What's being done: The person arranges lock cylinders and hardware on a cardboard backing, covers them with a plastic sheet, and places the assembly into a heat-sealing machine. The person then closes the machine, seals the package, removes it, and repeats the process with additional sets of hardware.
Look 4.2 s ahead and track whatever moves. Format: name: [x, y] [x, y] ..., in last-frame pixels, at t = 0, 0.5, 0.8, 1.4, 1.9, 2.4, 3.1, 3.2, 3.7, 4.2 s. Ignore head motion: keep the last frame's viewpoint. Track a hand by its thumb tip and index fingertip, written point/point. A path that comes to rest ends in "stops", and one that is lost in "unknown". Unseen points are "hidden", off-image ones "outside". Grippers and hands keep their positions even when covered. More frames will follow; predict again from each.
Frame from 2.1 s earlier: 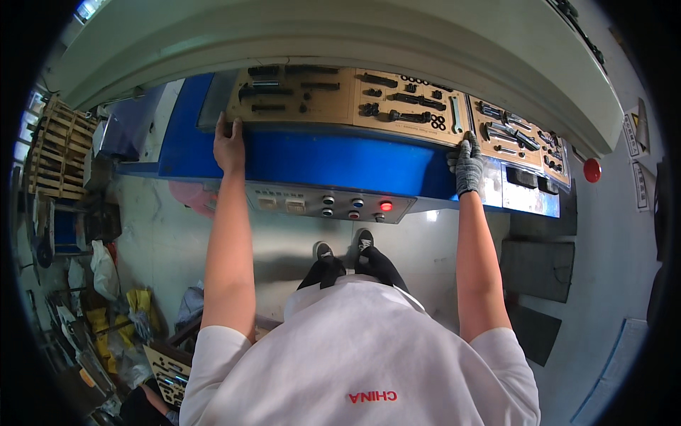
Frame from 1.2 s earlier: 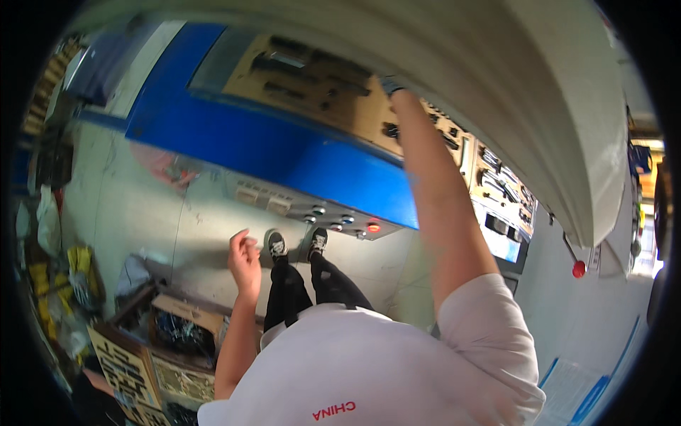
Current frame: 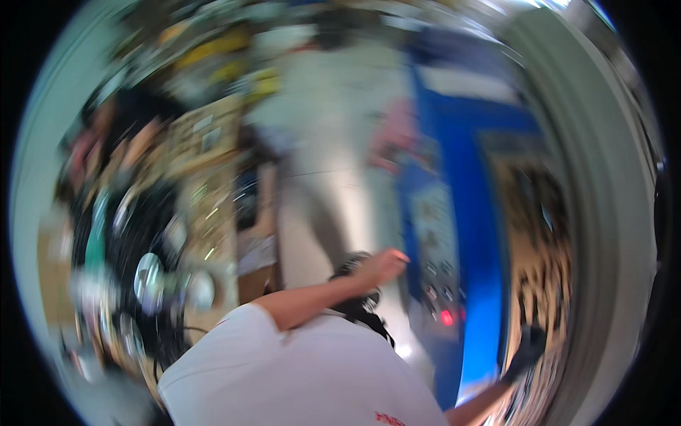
small black washer: hidden hidden hidden hidden hidden hidden [239, 311] [315, 320] [535, 326] [533, 326]
left hand: [402, 266]/[404, 260] [263, 298]/[262, 293] [228, 335]/[229, 330] [234, 368]/[235, 364] [139, 347]/[138, 347] [148, 343]/[148, 346] [230, 313]/[232, 310] [309, 321]/[313, 314] [425, 362]/[430, 360] [420, 311]/[424, 302]
right hand: [521, 326]/[519, 329] [303, 271]/[301, 266] [106, 252]/[107, 236] [65, 277]/[64, 272] [217, 213]/[218, 209] [278, 255]/[277, 251] [248, 319]/[248, 307] [323, 328]/[324, 322] [534, 329]/[535, 327] [534, 327]/[536, 328]

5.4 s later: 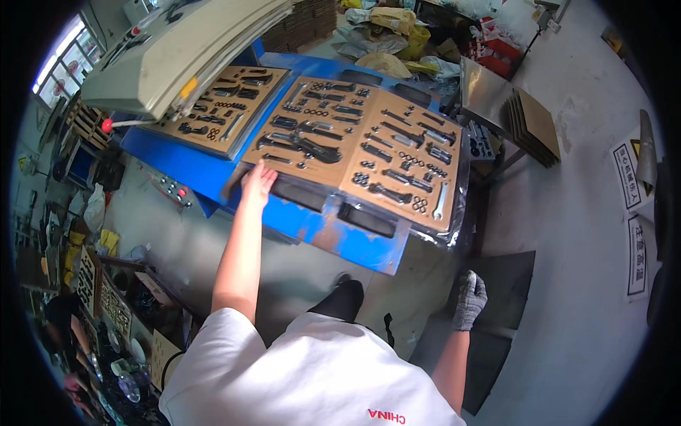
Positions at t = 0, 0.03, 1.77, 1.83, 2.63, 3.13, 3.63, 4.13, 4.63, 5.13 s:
film-sealed cardboard hardware sheet: [360, 144] [360, 144] [387, 155] [388, 154] [388, 140] [363, 149] [359, 154] [363, 150] [357, 159] [360, 156]
utility knife: hidden hidden [389, 256] [389, 257] [441, 96] [306, 174] [265, 197] [319, 107] [351, 60] [349, 63]
left hand: [256, 164]/[260, 167] [256, 163]/[260, 165] [381, 273]/[385, 263] [382, 273]/[386, 263] [353, 277]/[346, 284] [265, 243]/[270, 247] [243, 208]/[251, 213] [226, 209]/[232, 213] [233, 182]/[229, 198] [331, 65]/[325, 70]
right hand: [468, 277]/[464, 276] [473, 268]/[469, 267] [401, 246]/[392, 245] [400, 246]/[393, 244] [445, 92]/[440, 90] [315, 172]/[306, 168] [285, 181]/[281, 180] [329, 100]/[322, 98] [358, 59]/[355, 56] [353, 64]/[344, 61]

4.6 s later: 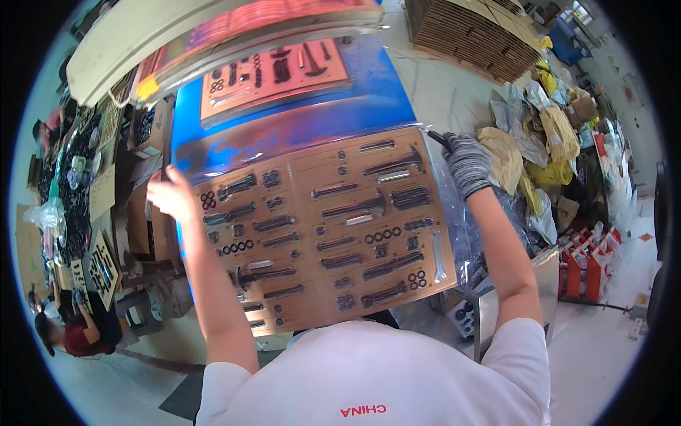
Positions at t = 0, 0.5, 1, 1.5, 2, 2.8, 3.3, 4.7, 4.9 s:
film-sealed cardboard hardware sheet: [309, 236] [320, 234] [345, 230] [309, 239] [295, 250] [309, 246] [319, 235] [434, 299] [493, 355]
utility knife: [438, 138] [431, 139] [463, 313] [348, 231] [300, 172] [350, 341] [343, 255] [467, 332] [525, 360]
left hand: [175, 160]/[164, 169] [419, 118]/[409, 114] [489, 140]/[501, 121] [268, 210]/[257, 192] [275, 217]/[261, 198] [229, 221]/[219, 208] [181, 189]/[202, 176] [415, 188]/[395, 191] [457, 306]/[446, 310]
right hand: [446, 147]/[449, 139] [432, 146]/[431, 130] [456, 323]/[448, 309] [353, 242]/[349, 210] [298, 202]/[305, 163] [354, 358]/[360, 339] [331, 290]/[331, 266] [454, 333]/[459, 324] [517, 361]/[524, 352]

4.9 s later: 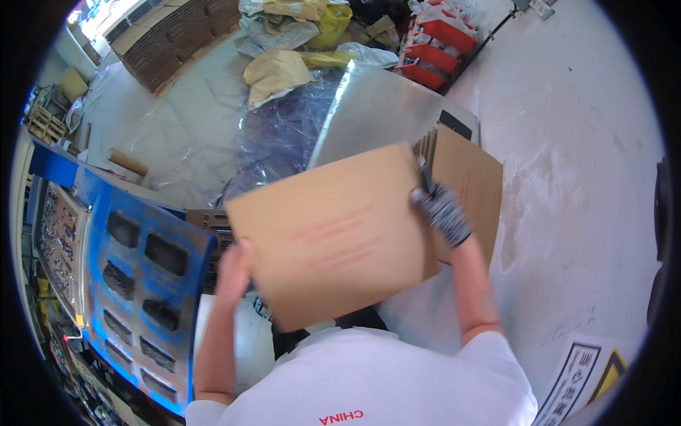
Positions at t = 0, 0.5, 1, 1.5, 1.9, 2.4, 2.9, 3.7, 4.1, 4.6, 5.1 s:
cardboard hardware sheet with bolts and wrenches: [58, 240] [58, 240] [58, 240] [58, 240] [58, 240] [58, 240] [58, 240] hidden hidden [69, 317] [90, 316]
film-sealed cardboard hardware sheet: [332, 236] [460, 198] [444, 213] stops
utility knife: [426, 176] [471, 132] [463, 141] [207, 380] [135, 340] [140, 348] hidden hidden hidden [109, 327] [200, 362]
left hand: [245, 243]/[256, 252] [445, 257]/[440, 270] [421, 268]/[411, 264] [236, 390]/[239, 382] [181, 409]/[183, 402] [92, 347]/[96, 338] [49, 314]/[52, 309] [48, 260]/[52, 251] [51, 269]/[55, 261] [75, 301]/[80, 294] [102, 336]/[113, 331]
right hand: [411, 190]/[416, 171] [468, 142]/[469, 140] [455, 151]/[453, 136] [211, 388]/[204, 377] [139, 348]/[141, 347] [139, 353]/[140, 347] [106, 268]/[105, 262] [93, 283]/[93, 277] [91, 299]/[90, 294] [109, 330]/[112, 331] [192, 366]/[195, 361]

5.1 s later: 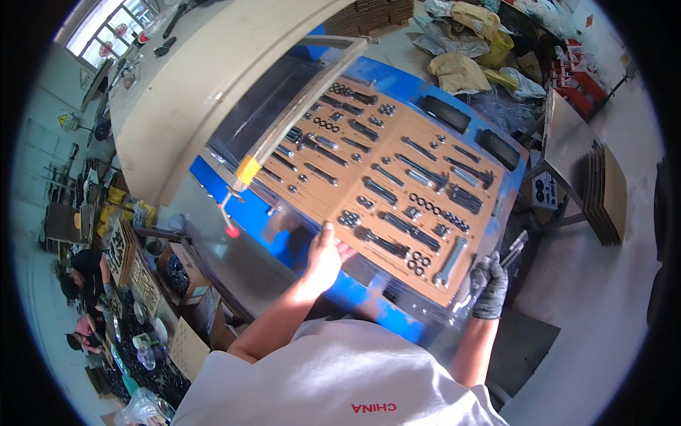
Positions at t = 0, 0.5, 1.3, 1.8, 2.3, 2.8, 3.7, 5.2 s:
cardboard hardware sheet with bolts and wrenches: [383, 170] [419, 204] [418, 211] stops
utility knife: [513, 250] [549, 251] [426, 88] [305, 126] [307, 183] [372, 118] [355, 205] hidden
film clamp frame lever with red knob: [231, 229] [231, 229] [231, 229] [213, 219] [214, 203] [193, 210] [138, 229] [138, 229]
left hand: [329, 222]/[345, 222] [311, 235]/[321, 249] [303, 218]/[312, 221] [202, 213]/[215, 218] [225, 196]/[231, 202] [223, 212]/[225, 215] [222, 194]/[222, 196] [147, 267]/[149, 264]
right hand: [490, 262]/[492, 257] [528, 246]/[540, 237] [421, 102]/[428, 99] [310, 135]/[315, 127] [312, 182]/[314, 168] [366, 98]/[367, 95] [354, 217]/[348, 198] [131, 223]/[132, 225]

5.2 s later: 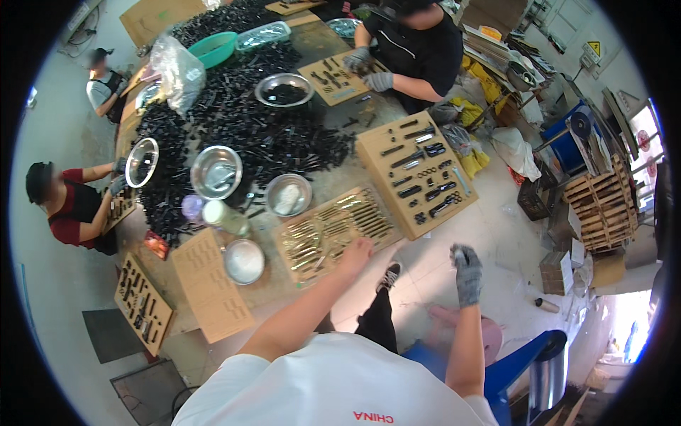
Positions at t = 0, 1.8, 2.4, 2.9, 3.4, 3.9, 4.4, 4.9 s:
cardboard card with bolts and wrench: [417, 173] [472, 288] outside outside outside outside outside outside
left hand: [368, 242]/[373, 246] [416, 254]/[410, 256] [465, 401]/[459, 398] outside outside outside outside outside
right hand: [457, 251]/[454, 247] [494, 322]/[490, 319] outside outside outside outside outside outside

